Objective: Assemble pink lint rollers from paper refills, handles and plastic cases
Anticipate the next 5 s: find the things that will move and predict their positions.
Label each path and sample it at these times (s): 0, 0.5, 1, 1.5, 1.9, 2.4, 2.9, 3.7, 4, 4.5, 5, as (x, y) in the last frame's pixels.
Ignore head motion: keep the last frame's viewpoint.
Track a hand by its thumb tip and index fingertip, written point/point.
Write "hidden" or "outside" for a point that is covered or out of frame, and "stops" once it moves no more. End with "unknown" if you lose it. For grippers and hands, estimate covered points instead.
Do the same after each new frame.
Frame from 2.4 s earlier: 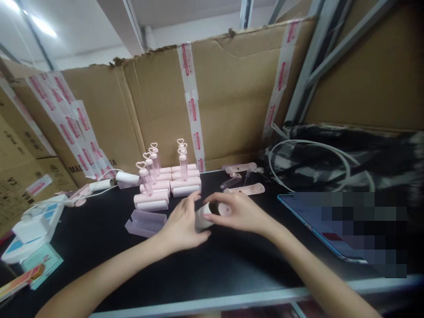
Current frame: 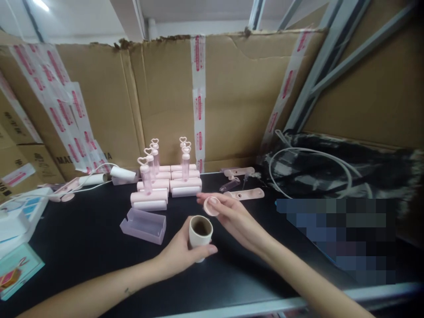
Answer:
white paper refill roll: (200, 237) (195, 238) (194, 238) (194, 234) (185, 224) (183, 226) (186, 229) (187, 227) (186, 233) (178, 264) (181, 262)
round pink end cap: (211, 207) (204, 210) (197, 213) (191, 216) hidden hidden hidden hidden hidden hidden hidden
pink roller frame: (245, 194) (245, 194) (245, 194) (236, 196) (224, 191) (207, 235) (203, 230) (201, 225) (198, 237) (193, 260) (192, 254)
left hand: (214, 247)/(204, 224) (210, 247)/(208, 220) (207, 244)/(191, 207) (204, 246)/(191, 212) (197, 226)/(176, 201) (191, 225)/(169, 197) (194, 227)/(175, 202) (205, 242)/(187, 194) (177, 249)/(184, 204) (162, 273)/(179, 239) (163, 274)/(182, 233)
right hand: (210, 199)/(201, 197) (198, 241)/(183, 222) (205, 237)/(187, 216) (234, 202)/(232, 199) (224, 170)/(207, 179) (202, 207)/(194, 214) (198, 209)/(197, 215) (201, 214)/(199, 214) (199, 234)/(188, 220) (196, 256)/(187, 257) (200, 258)/(182, 240)

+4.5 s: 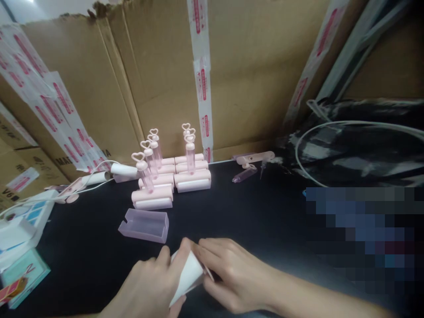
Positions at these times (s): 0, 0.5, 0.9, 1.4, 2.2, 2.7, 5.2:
white paper refill roll: (186, 274) (190, 272) (192, 253) (239, 191) (173, 249) (188, 251) (188, 255)
pink roller frame: (204, 269) (202, 260) (211, 235) (263, 202) (177, 234) (188, 236) (189, 239)
translucent purple case: (144, 225) (144, 225) (144, 225) (144, 225) (186, 252) (189, 256) (189, 261)
left hand: (168, 286)/(186, 243) (169, 286)/(190, 237) (196, 268)/(176, 195) (128, 234)/(134, 207) (177, 255)/(167, 212) (174, 253)/(165, 209) (174, 257)/(175, 225)
right hand: (207, 269)/(196, 269) (212, 271)/(188, 248) (199, 264)/(183, 232) (250, 177)/(234, 179) (178, 245)/(167, 227) (344, 212)/(337, 198) unknown

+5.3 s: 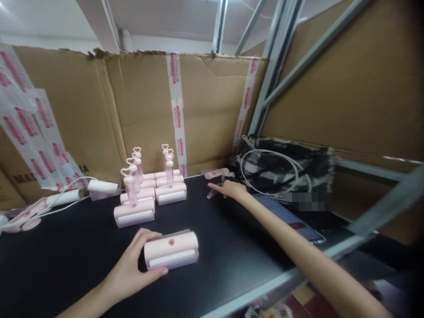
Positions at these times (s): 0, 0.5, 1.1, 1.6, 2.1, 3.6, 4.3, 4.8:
white paper refill roll: (172, 258) (175, 258) (174, 261) (176, 266) (176, 266) (172, 270) (168, 276) (170, 276)
pink roller frame: (172, 244) (174, 245) (172, 249) (177, 250) (177, 250) (172, 256) (169, 262) (170, 262)
translucent purple case: (173, 263) (176, 262) (176, 266) (176, 270) (176, 270) (175, 273) (175, 280) (177, 278)
translucent pink handle tube: (214, 193) (180, 218) (174, 225) (174, 227) (173, 232) (170, 237) (170, 246) (174, 243)
pink heart-shaped handle cap: hidden (195, 219) (194, 213) (194, 208) (185, 205) (177, 208) (179, 211) (180, 213)
left hand: (161, 265)/(162, 236) (166, 270)/(164, 237) (167, 275)/(164, 240) (183, 259)/(161, 190) (158, 198)/(184, 229) (171, 189)/(180, 225) (185, 204)/(181, 222) (169, 190)/(184, 223)
right hand: (211, 184)/(222, 192) (180, 223)/(180, 223) (175, 234)/(182, 231) (187, 218)/(188, 210) (174, 209)/(172, 201) (164, 216)/(167, 220) (168, 226)/(137, 223) (168, 230)/(148, 203)

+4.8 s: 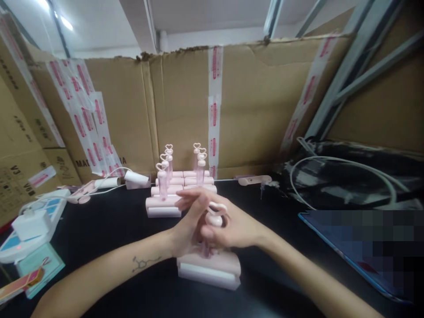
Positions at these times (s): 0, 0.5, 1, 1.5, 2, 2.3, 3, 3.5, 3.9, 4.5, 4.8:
white paper refill roll: (208, 274) (213, 266) (206, 207) (215, 210) (237, 216) stops
pink roller frame: (209, 261) (212, 254) (205, 199) (213, 202) (223, 203) stops
translucent purple case: (208, 280) (211, 273) (205, 212) (213, 215) (231, 220) stops
translucent pink handle tube: (207, 243) (211, 237) (203, 185) (209, 186) stops
pink heart-shaped handle cap: (216, 214) (216, 212) (203, 165) (210, 168) stops
white paper refill roll: (137, 178) (137, 178) (137, 178) (137, 178) (142, 177) (144, 182) (137, 212) (218, 235) (235, 217) (227, 227) (227, 227)
translucent purple case: (137, 185) (137, 185) (137, 185) (137, 185) (145, 184) (145, 187) (147, 217) (209, 245) (198, 225) (190, 229) (186, 231)
round pink end cap: hidden hidden hidden hidden hidden hidden hidden hidden (183, 223) (237, 200) (258, 191)
round pink end cap: hidden hidden hidden hidden hidden hidden hidden hidden (195, 220) (223, 210) (236, 205)
left hand: (205, 189)/(217, 225) (189, 225)/(187, 196) (164, 212)/(145, 188) (169, 214)/(155, 190) (137, 185)/(138, 181) (137, 186)/(136, 183) (127, 222)/(132, 204) (211, 250)/(196, 206) (185, 228)/(175, 190) (257, 182)/(294, 169) (265, 174)/(298, 168)
right hand: (201, 229)/(181, 198) (226, 272)/(213, 236) (213, 210)/(218, 184) (211, 213)/(220, 181) (215, 247)/(203, 241) (213, 246)/(206, 240) (215, 249)/(203, 235) (222, 254)/(205, 218) (228, 220)/(230, 202) (270, 173)/(257, 173) (262, 180)/(263, 179)

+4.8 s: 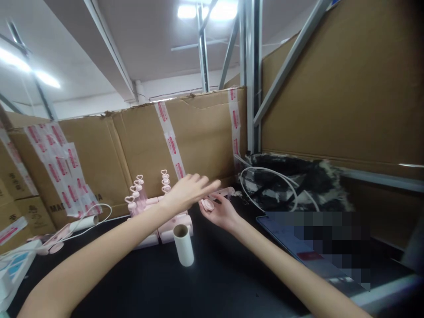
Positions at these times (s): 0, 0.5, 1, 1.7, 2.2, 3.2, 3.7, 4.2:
white paper refill roll: (184, 246) (184, 246) (184, 246) (179, 248) (179, 247) (177, 223) (182, 240) (184, 241)
translucent purple case: (137, 254) (133, 260) (146, 256) (140, 259) stops
round pink end cap: (207, 205) (201, 207) (190, 215) (170, 230) hidden hidden hidden hidden
round pink end cap: (188, 221) (205, 212) hidden hidden (204, 223) (185, 221) hidden hidden
left hand: (198, 191)/(217, 183) (123, 271)/(113, 247) (152, 261)/(148, 227) (178, 245)/(172, 216) (185, 245)/(188, 208) (179, 226)/(180, 222) (184, 252)/(191, 224) (185, 252)/(170, 209)
right hand: (209, 194)/(208, 194) (195, 203)/(193, 201) (183, 217)/(180, 210) (180, 242)/(164, 231) (194, 205)/(192, 203) (190, 215)/(181, 211) (190, 227)/(176, 221) (183, 257)/(181, 215)

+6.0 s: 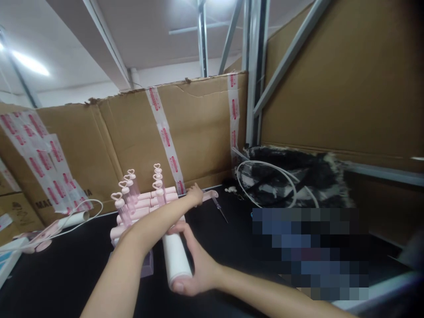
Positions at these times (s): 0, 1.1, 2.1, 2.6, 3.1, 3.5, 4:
white paper refill roll: (177, 261) (168, 251) (170, 272) (171, 305) outside outside outside
pink roller frame: hidden (159, 241) (166, 261) (192, 279) outside outside (169, 317)
right hand: (176, 290)/(173, 234) (163, 302)/(162, 234) (163, 259)/(160, 248) (171, 311)/(174, 273) outside outside outside

